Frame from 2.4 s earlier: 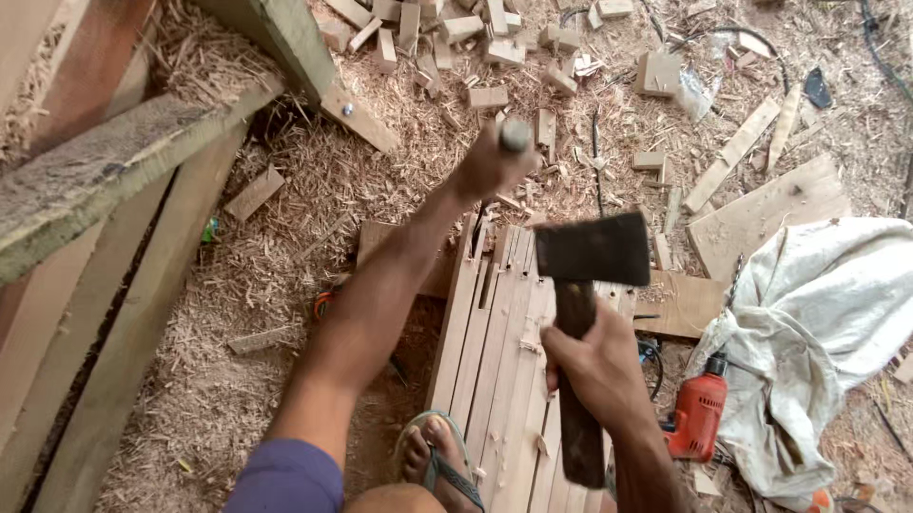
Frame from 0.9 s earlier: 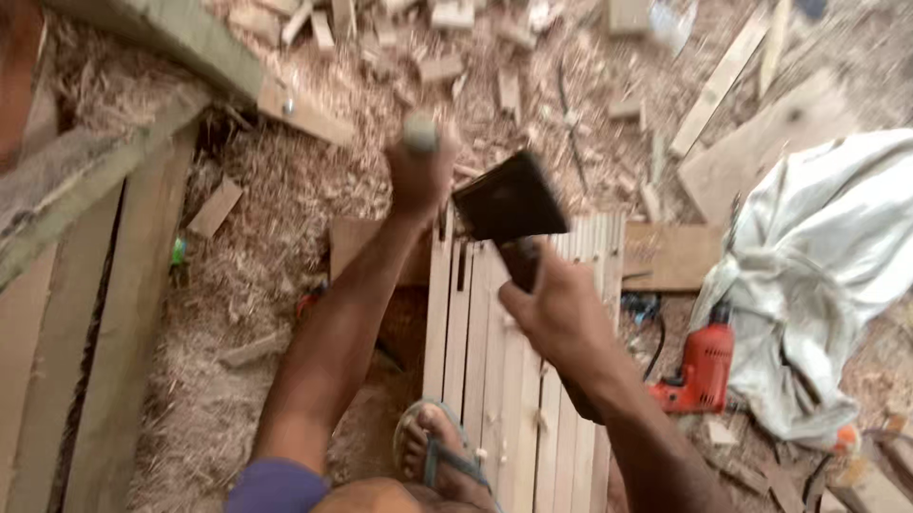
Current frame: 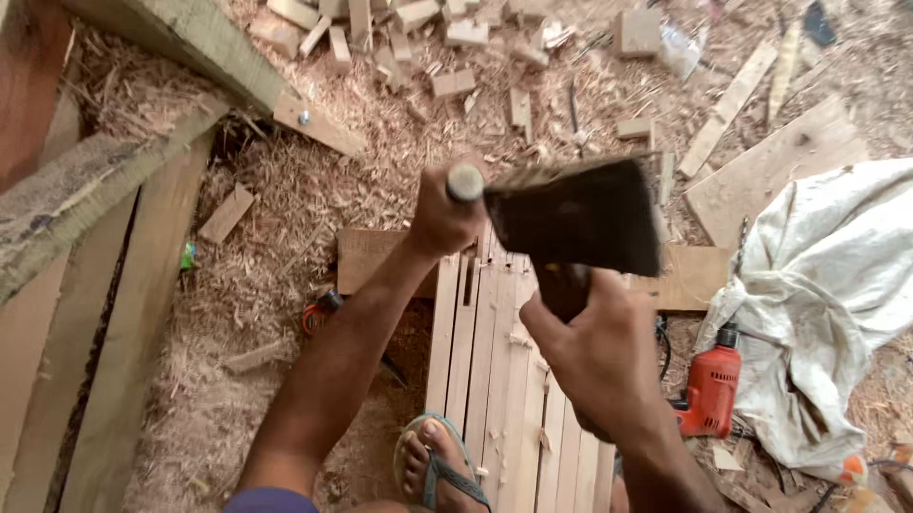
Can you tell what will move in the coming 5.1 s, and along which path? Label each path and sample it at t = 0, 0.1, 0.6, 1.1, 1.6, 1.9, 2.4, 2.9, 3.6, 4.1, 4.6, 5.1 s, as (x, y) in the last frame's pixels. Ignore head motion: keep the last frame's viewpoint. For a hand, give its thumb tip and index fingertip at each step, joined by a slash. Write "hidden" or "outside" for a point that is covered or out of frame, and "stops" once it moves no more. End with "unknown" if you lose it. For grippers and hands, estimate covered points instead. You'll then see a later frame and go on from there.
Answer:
hatchet with dark wooden handle: (568, 289) (564, 282) (595, 295) (549, 323) (538, 349) (537, 346) (535, 346) (538, 346) (543, 337) (646, 268) (568, 239) (581, 185)
wide chisel with metal-capped wooden handle: (462, 200) (464, 219) (469, 189) (384, 141) (343, 191) stops
narrow chisel with black-wrapped handle: (368, 339) (368, 339) (368, 339) (368, 339) (368, 339) (353, 325) (379, 180) (427, 166) (469, 187) (464, 202) (466, 188) (475, 178)
left hand: (493, 176)/(493, 186) (492, 215)/(490, 222) (494, 178)/(490, 184) (419, 103)/(426, 121) (318, 213)/(287, 212) (356, 310)/(333, 315) (406, 157)/(400, 190) (474, 153)/(457, 172) (515, 171)/(505, 186) (505, 186)/(495, 201) (513, 131)/(506, 142) (516, 113)/(511, 129)
right hand: (534, 301)/(553, 289) (516, 278)/(532, 266) (555, 297)/(570, 285) (516, 333)/(526, 352) (518, 356)/(523, 365) (516, 352)/(517, 364) (516, 352)/(517, 363) (517, 355)/(519, 366) (522, 348)/(525, 351) (580, 275)/(598, 265) (547, 276)/(570, 254) (568, 215)/(583, 185)

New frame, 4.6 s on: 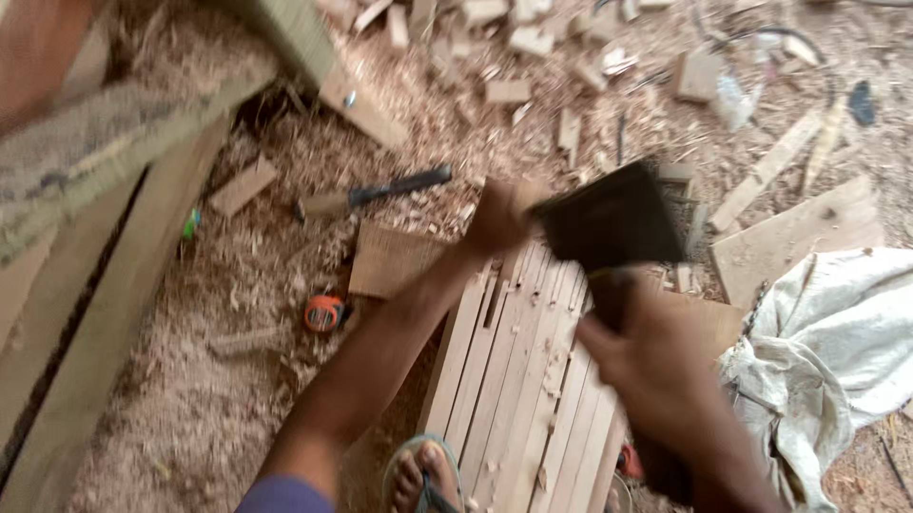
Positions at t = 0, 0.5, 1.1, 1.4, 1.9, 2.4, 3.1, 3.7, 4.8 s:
hatchet with dark wooden handle: (613, 292) (633, 236) (673, 146) (590, 140) (582, 164) (553, 410) (557, 392) (545, 392) (738, 246)
narrow chisel with black-wrapped handle: (514, 217) (519, 208) (515, 163) (520, 181) (514, 194) (497, 135) (474, 245) (498, 245) (509, 242)
left hand: (565, 162)/(554, 172) (567, 142)/(557, 157) (553, 118)/(549, 136) (557, 132)/(556, 144) (546, 164)/(539, 180) (537, 108)/(522, 142) (500, 214)/(486, 239) (544, 225)/(524, 249) (538, 220)/(533, 236)
right hand: (586, 327)/(610, 307) (614, 265)/(633, 236) (638, 179)/(649, 162) (581, 182)/(597, 175) (580, 212)/(583, 195) (533, 425)/(539, 435) (535, 401)/(543, 405) (524, 409)/(536, 415) (598, 282)/(588, 288)

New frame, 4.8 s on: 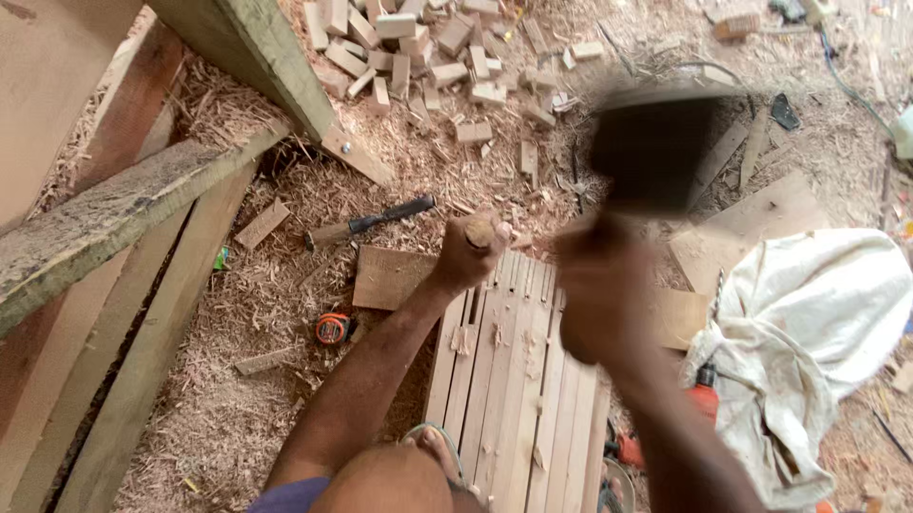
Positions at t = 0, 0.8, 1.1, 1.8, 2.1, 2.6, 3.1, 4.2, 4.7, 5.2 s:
hatchet with dark wooden handle: (628, 214) (539, 256) (593, 247) (557, 339) (659, 267) (549, 284) (550, 326) (539, 354) (552, 358) (634, 233)
narrow chisel with black-wrapped handle: (476, 245) (469, 254) (468, 262) (457, 333) (450, 258) (470, 266) (474, 213) (479, 259) (451, 232) (493, 224)
left hand: (502, 229)/(499, 242) (496, 244)/(484, 255) (506, 260)/(487, 273) (487, 325)/(472, 341) (479, 237)/(467, 258) (496, 259)/(488, 253) (497, 202)/(496, 212) (503, 235)/(497, 248) (479, 218)/(473, 221) (518, 210)/(510, 223)
right hand: (536, 256)/(530, 262) (525, 286)/(537, 255) (523, 228)/(523, 238) (538, 351)/(544, 359) (582, 288)/(590, 301) (519, 305)/(534, 278) (525, 341)/(537, 357) (521, 360)/(525, 383) (536, 366)/(539, 375) (582, 239)/(600, 241)

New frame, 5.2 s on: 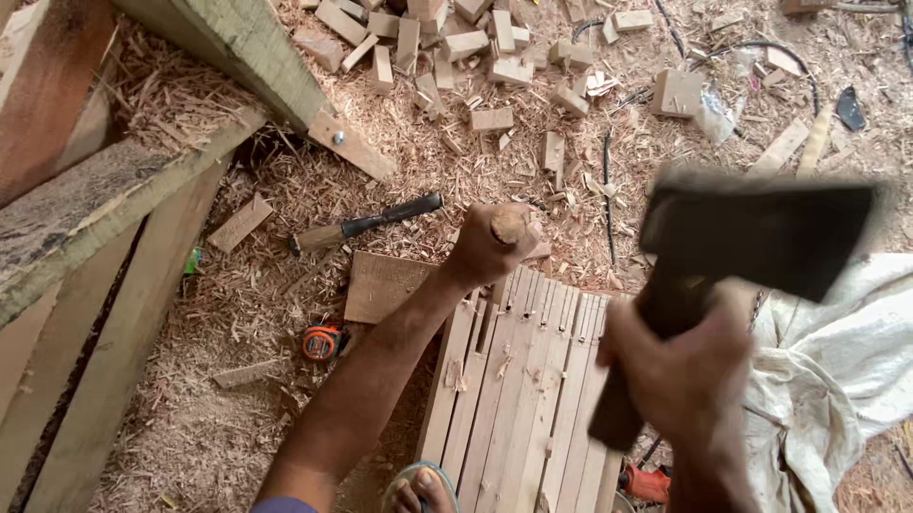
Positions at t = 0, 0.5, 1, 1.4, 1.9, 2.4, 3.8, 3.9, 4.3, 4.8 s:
hatchet with dark wooden handle: (682, 299) (713, 177) (703, 143) (639, 183) (630, 179) (622, 185) (560, 415) (558, 411) (558, 409) (593, 373)
narrow chisel with black-wrapped handle: (501, 241) (505, 181) (508, 187) (514, 199) (514, 188) (509, 201) (483, 130) (464, 153) (461, 238) (485, 265)
left hand: (531, 226)/(521, 241) (543, 149)/(536, 169) (549, 144)/(541, 159) (554, 159)/(550, 180) (542, 155)/(543, 172) (535, 149)/(541, 175) (519, 91)/(520, 102) (506, 111)/(501, 136) (494, 208)/(484, 235) (520, 247)/(514, 259)
right hand: (614, 298)/(634, 298) (653, 212)/(664, 204) (652, 193)/(671, 173) (624, 226)/(637, 205) (616, 231)/(634, 232) (607, 228)/(621, 220) (537, 432)/(546, 440) (535, 426)/(543, 439) (535, 423)/(542, 437) (560, 387)/(570, 381)

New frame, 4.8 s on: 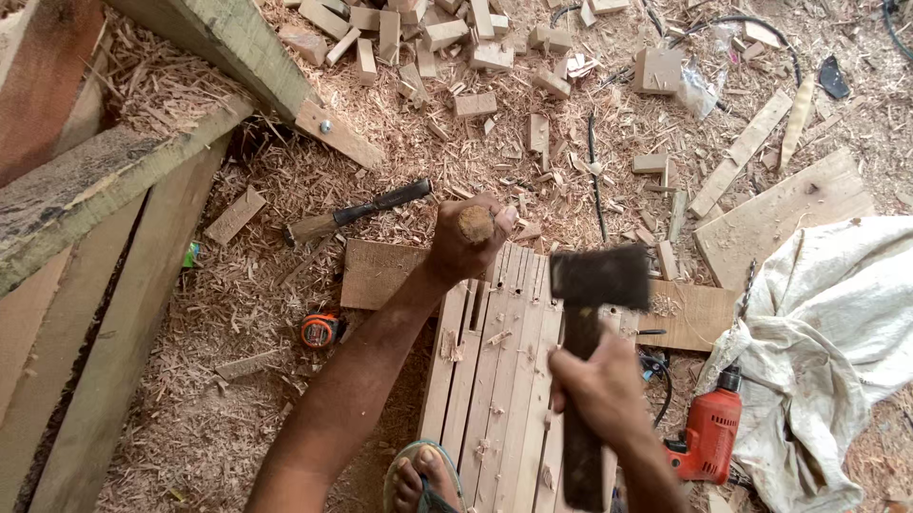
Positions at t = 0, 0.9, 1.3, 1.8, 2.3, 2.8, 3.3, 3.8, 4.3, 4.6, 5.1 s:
hatchet with dark wooden handle: (582, 335) (549, 200) (573, 132) (561, 118) (559, 128) (540, 151) (540, 157) (557, 377) (554, 360) (549, 364) (555, 384)
narrow chisel with black-wrapped handle: (474, 239) (490, 228) (490, 186) (487, 188) (487, 192) (487, 198) (482, 200) (456, 132) (416, 207) (446, 177) (490, 168)
left hand: (506, 220)/(501, 233) (521, 192)/(509, 213) (524, 153)/(522, 170) (519, 148)/(520, 165) (514, 151)/(516, 171) (518, 158)/(515, 178) (508, 169)/(511, 183) (484, 109)/(486, 133) (447, 162)/(444, 194) (478, 127)/(479, 153) (526, 127)/(520, 141)
right hand: (550, 350)/(561, 345) (547, 239)/(550, 221) (542, 159)/(545, 148) (537, 147)/(549, 131) (540, 159)/(549, 163) (540, 170)/(546, 168) (535, 190)/(540, 181) (536, 395)/(539, 423) (531, 375)/(539, 385) (530, 378)/(535, 385) (530, 392)/(539, 399)

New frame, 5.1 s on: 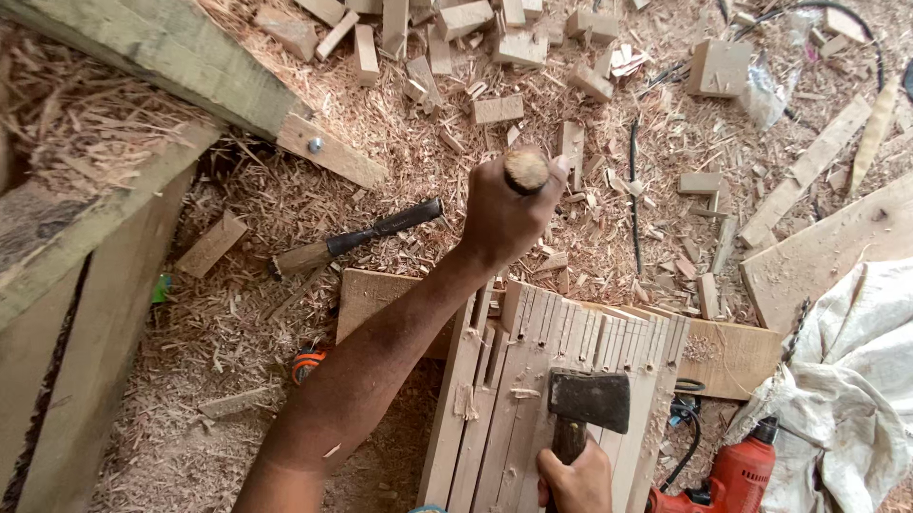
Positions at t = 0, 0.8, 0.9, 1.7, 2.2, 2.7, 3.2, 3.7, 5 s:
hatchet with dark wooden handle: (571, 439) (686, 250) (736, 80) (644, 218) (636, 303) (649, 282) (592, 92) (610, 87) (701, 52)
narrow chisel with black-wrapped handle: (511, 209) (519, 164) (518, 159) (479, 185) (517, 181) (531, 168) (512, 163) (516, 161) (505, 172)
left hand: (556, 166)/(548, 178) (570, 111)/(563, 135) (567, 102)/(565, 125) (522, 144)/(524, 164) (564, 137)/(555, 160) (574, 122)/(573, 139) (558, 100)/(557, 120) (582, 85)/(563, 108) (554, 109)/(554, 126)
right hand: (543, 447)/(552, 454) (640, 280)/(651, 292) (670, 145)/(681, 152) (616, 267)/(630, 267) (607, 331)/(625, 342) (618, 305)/(631, 308) (580, 126)/(599, 100) (587, 121)/(601, 111) (630, 117)/(645, 109)

